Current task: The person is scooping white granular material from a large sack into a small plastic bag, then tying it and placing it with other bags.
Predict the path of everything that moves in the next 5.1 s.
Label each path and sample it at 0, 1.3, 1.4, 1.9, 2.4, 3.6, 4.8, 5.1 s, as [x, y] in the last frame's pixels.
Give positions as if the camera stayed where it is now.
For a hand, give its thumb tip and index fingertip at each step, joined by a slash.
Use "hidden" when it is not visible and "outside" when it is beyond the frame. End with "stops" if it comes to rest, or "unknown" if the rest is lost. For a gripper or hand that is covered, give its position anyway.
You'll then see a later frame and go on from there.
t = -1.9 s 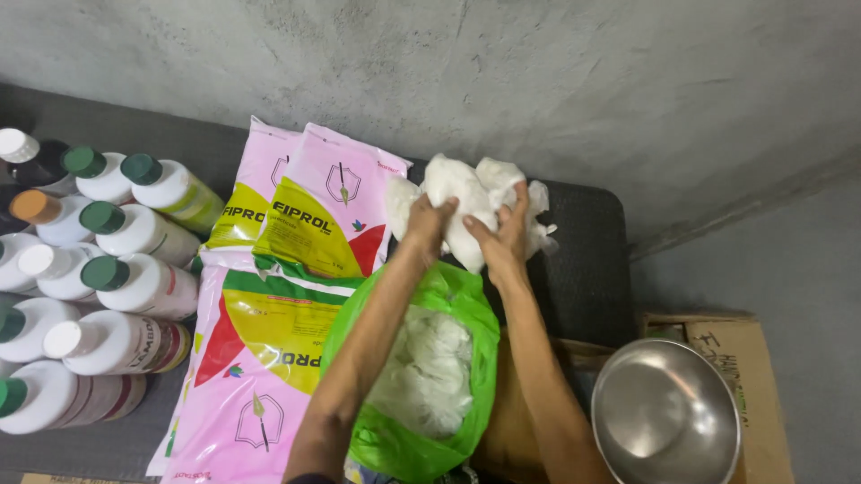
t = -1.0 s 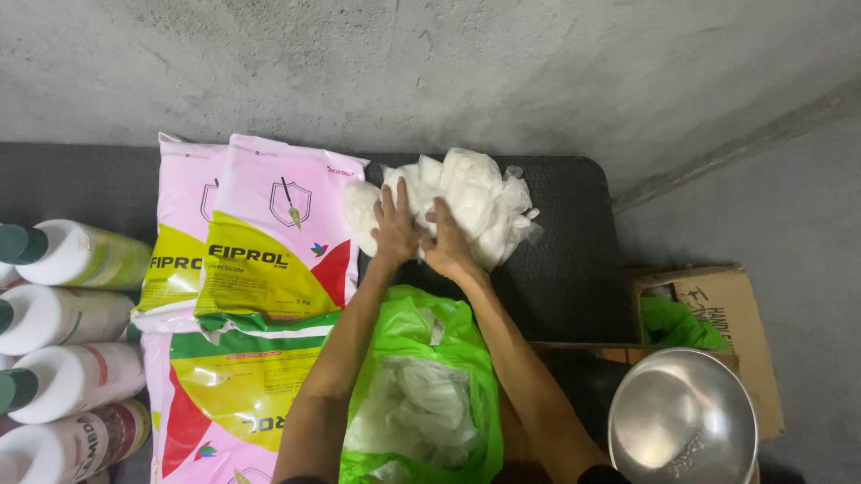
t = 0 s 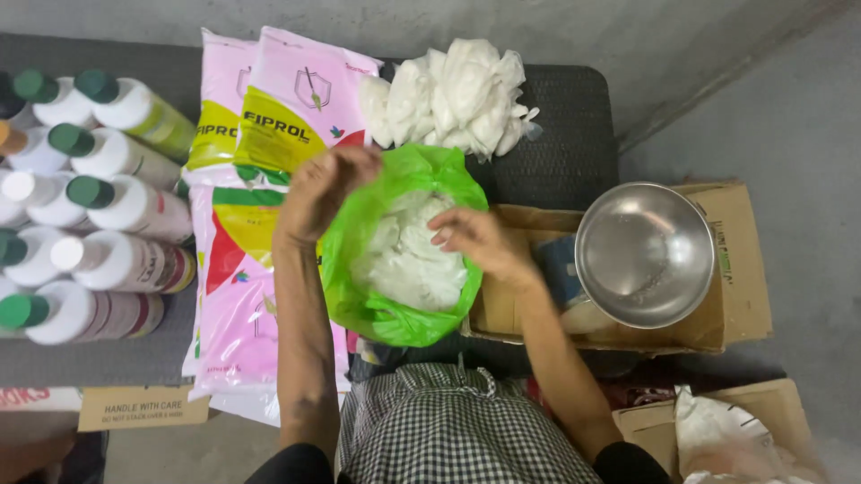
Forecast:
left hand: [332, 159]/[366, 161] [409, 272]/[412, 254] [384, 262]/[390, 240] [342, 212]/[345, 212] [395, 235]/[388, 223] [381, 241]/[379, 238] [414, 264]/[409, 247] [369, 269]/[363, 265]
right hand: [441, 235]/[433, 228] [442, 264]/[434, 251] [448, 268]/[432, 261] [424, 282]/[416, 256] [434, 251]/[457, 216] [454, 261]/[444, 240] [435, 258]/[431, 240] [503, 236]/[507, 233]

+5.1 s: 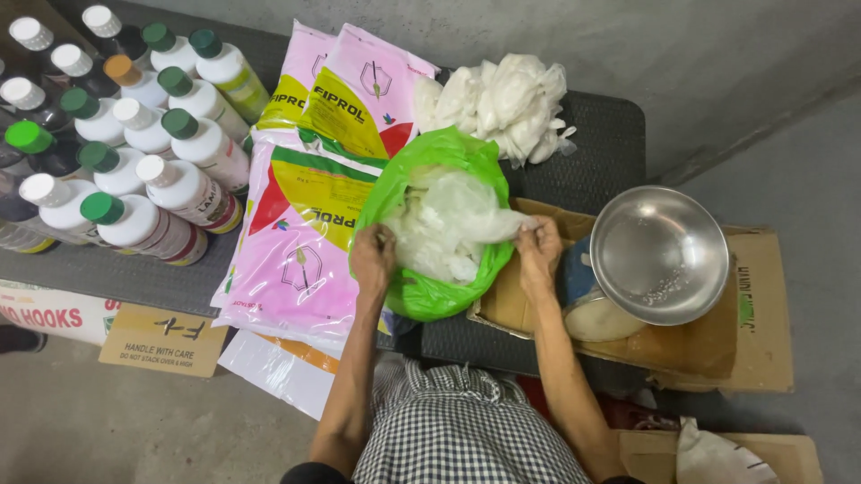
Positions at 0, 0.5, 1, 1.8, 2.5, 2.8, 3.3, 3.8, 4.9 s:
small clear plastic bag: hidden hidden hidden hidden hidden [434, 225] [442, 209] [471, 245] [626, 445]
left hand: [393, 238]/[389, 233] [441, 265]/[446, 245] [392, 222]/[394, 205] [405, 242]/[387, 210] [403, 203]/[398, 203] [404, 219]/[395, 207] [431, 235]/[426, 213] [441, 240]/[445, 223] [601, 413]/[609, 415]
right hand: [522, 225]/[525, 221] [451, 285]/[455, 257] [454, 258]/[460, 239] [458, 219]/[455, 175] [426, 240]/[429, 209] [453, 209]/[453, 210] [474, 201]/[468, 192] [512, 265]/[508, 244] outside

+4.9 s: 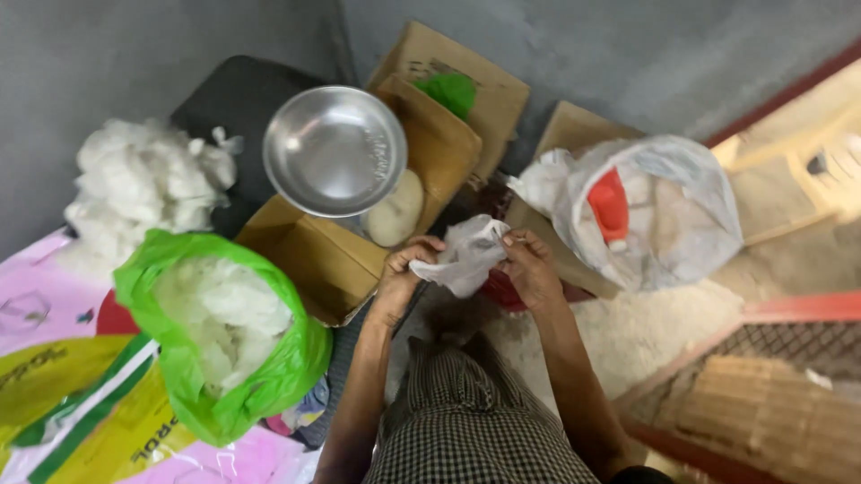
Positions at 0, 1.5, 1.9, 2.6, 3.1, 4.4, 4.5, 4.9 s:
small clear plastic bag: [464, 255] hidden [474, 273] [472, 257] [475, 293] [516, 322] [512, 315] [546, 245]
left hand: [432, 264]/[433, 260] [437, 283]/[432, 271] [440, 287]/[433, 277] [430, 214]/[435, 220] [439, 282]/[430, 277] [463, 294]/[467, 294] [456, 280]/[467, 280] [490, 231]/[500, 217]
right hand: [508, 241]/[509, 237] [463, 346]/[459, 336] [517, 269]/[507, 258] [510, 271]/[514, 260] [471, 327]/[472, 319] [586, 318]/[572, 308] [570, 336]/[568, 311] [640, 235]/[619, 228]

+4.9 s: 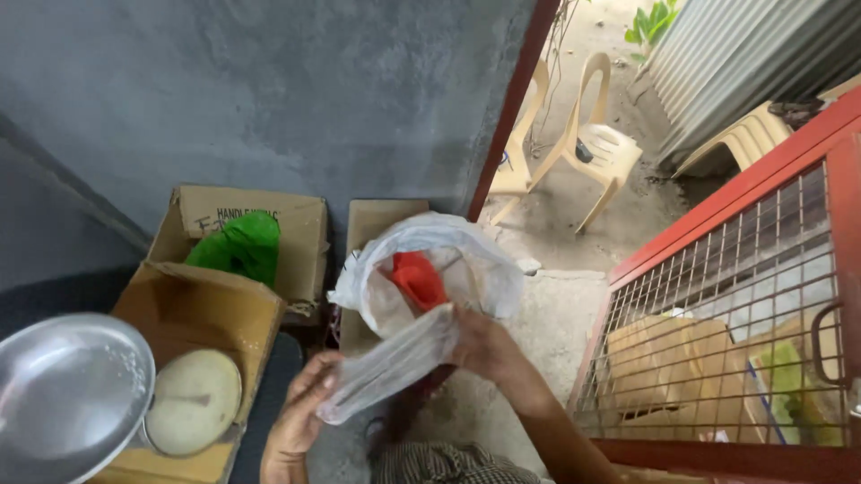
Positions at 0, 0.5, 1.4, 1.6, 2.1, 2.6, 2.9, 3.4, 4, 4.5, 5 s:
small clear plastic bag: [390, 364] [357, 296] [282, 215] [346, 245] [341, 225] [344, 208] [338, 210] [237, 246] [328, 211] [339, 227] [330, 296]
red plastic scoop: [418, 280] [418, 280] [414, 285] [416, 284] [407, 268] [421, 268] [449, 264] [441, 255] [432, 244] [433, 273] [444, 298]
large white woven sack: [430, 273] [430, 273] [430, 273] [430, 273] [427, 271] [430, 258] [419, 256] [356, 256] [420, 258] [433, 278] [442, 301]
left hand: [334, 381]/[341, 358] [278, 276]/[289, 277] [339, 232]/[291, 207] [408, 269]/[374, 227] [368, 234]/[360, 224] [385, 219]/[376, 204] [370, 212]/[361, 199] [241, 252]/[245, 251] [368, 229]/[362, 211] [371, 248]/[360, 228] [353, 317]/[339, 315]
right hand: [461, 313]/[443, 315] [418, 283]/[411, 263] [423, 312]/[432, 284] [414, 302]/[424, 281] [417, 287]/[433, 262] [426, 286]/[433, 281] [439, 266]/[443, 271] [420, 245]/[424, 241] [449, 254]/[450, 242] [454, 276]/[447, 264] [473, 302]/[459, 296]

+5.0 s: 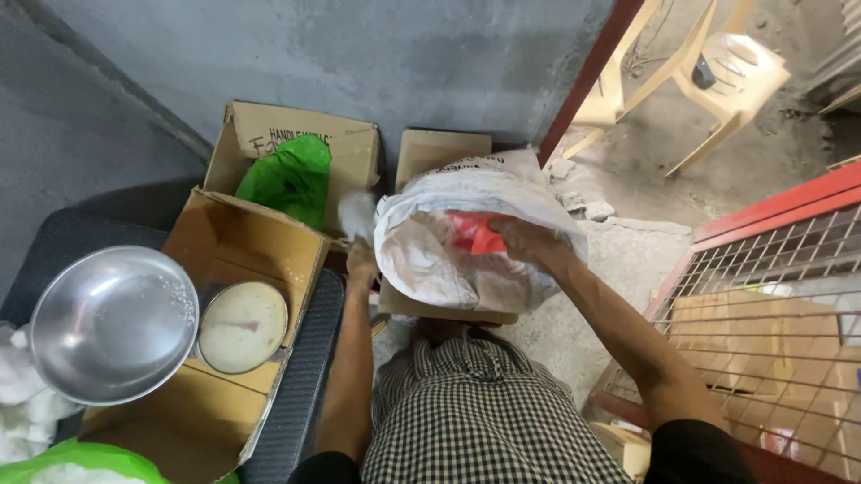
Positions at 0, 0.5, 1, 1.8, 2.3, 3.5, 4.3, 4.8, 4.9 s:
small clear plastic bag: [357, 215] [355, 214] [373, 216] [369, 275] [542, 319] [335, 363] [110, 338] [95, 331] [92, 335]
red plastic scoop: [476, 233] [464, 237] [477, 251] [516, 241] [516, 218] [407, 340] [111, 297] [46, 278] [28, 309]
large white woven sack: [474, 235] [466, 241] [484, 250] [478, 234] stops
left hand: [379, 240]/[365, 236] [383, 222]/[383, 224] [394, 230]/[388, 231] [349, 293]/[344, 270] [498, 332]/[495, 306] [341, 407]/[348, 381] [55, 359]/[89, 341] [41, 367]/[69, 343] [39, 369]/[66, 344]
right hand: [508, 241]/[494, 232] [472, 251]/[475, 229] [492, 258]/[487, 239] [521, 246]/[525, 240] [539, 244]/[545, 230] [424, 349]/[430, 338] [124, 280]/[102, 254] [59, 289]/[35, 301] [42, 311]/[20, 327]

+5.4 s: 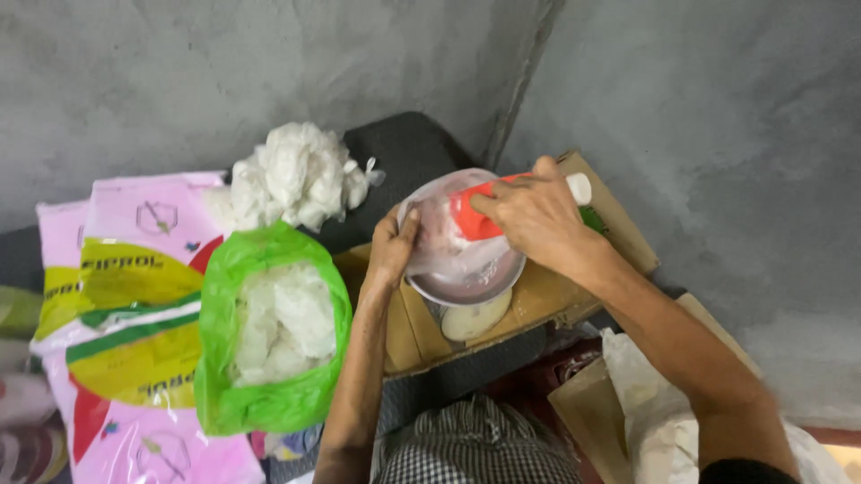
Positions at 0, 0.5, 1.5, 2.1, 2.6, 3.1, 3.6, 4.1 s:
small clear plastic bag: [451, 231] [471, 229] [457, 212] stops
red plastic scoop: [490, 207] [518, 221] outside [676, 452] [720, 446] [715, 437] [710, 428] [704, 422]
large white woven sack: [666, 423] [666, 423] [666, 423] [666, 423] [691, 444] [746, 470] [689, 427] [654, 420]
left hand: [416, 209]/[425, 207] [435, 211]/[425, 184] outside outside [650, 386]/[654, 347] [775, 435]/[803, 408] [698, 360]/[709, 330] [627, 299]/[619, 293]
right hand: [498, 205]/[479, 201] [540, 237]/[544, 218] outside [676, 469]/[699, 474] [725, 456]/[741, 441] [699, 448]/[698, 435] [695, 457]/[717, 438] [703, 439]/[712, 431]

